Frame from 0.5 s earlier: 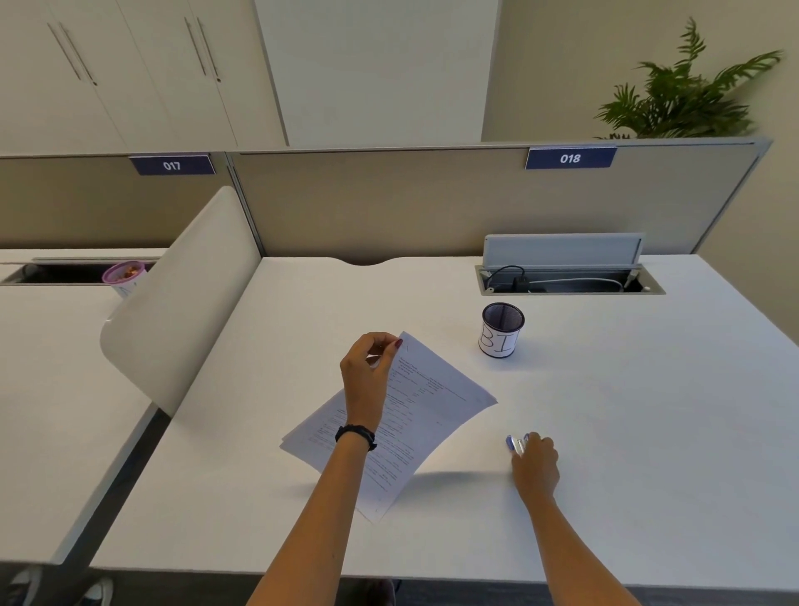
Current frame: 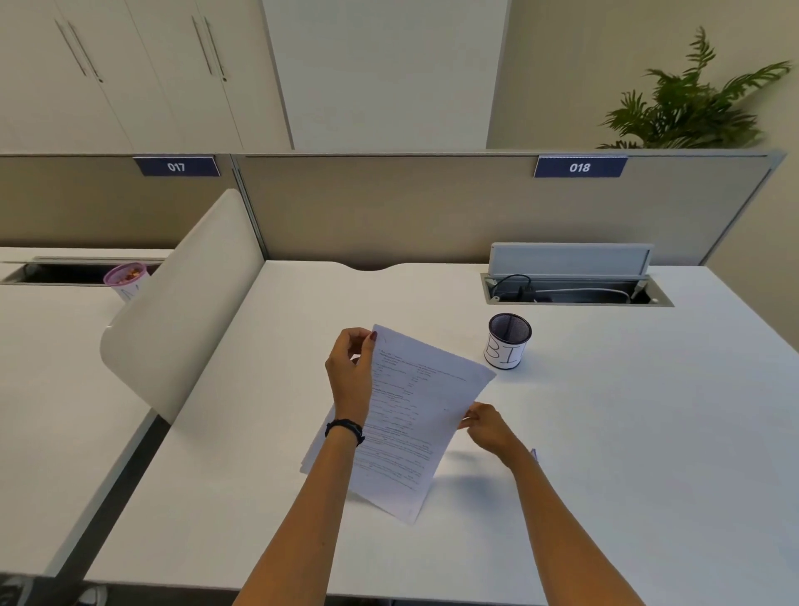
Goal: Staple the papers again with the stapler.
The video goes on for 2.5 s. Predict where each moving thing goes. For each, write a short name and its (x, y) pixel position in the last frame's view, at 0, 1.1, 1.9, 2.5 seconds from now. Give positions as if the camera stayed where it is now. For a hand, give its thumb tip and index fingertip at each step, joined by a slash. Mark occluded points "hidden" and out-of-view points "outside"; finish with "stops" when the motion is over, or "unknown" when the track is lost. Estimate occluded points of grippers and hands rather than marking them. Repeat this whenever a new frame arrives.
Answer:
printed paper sheets: (399, 422) (382, 405) (377, 387) (377, 387)
left hand: (372, 336)/(372, 338) (374, 434)/(360, 399) (376, 420)/(363, 386) (369, 399)/(363, 364)
right hand: (482, 432)/(453, 412) (417, 373)/(414, 369) (403, 394)/(413, 363) (416, 376)/(421, 350)

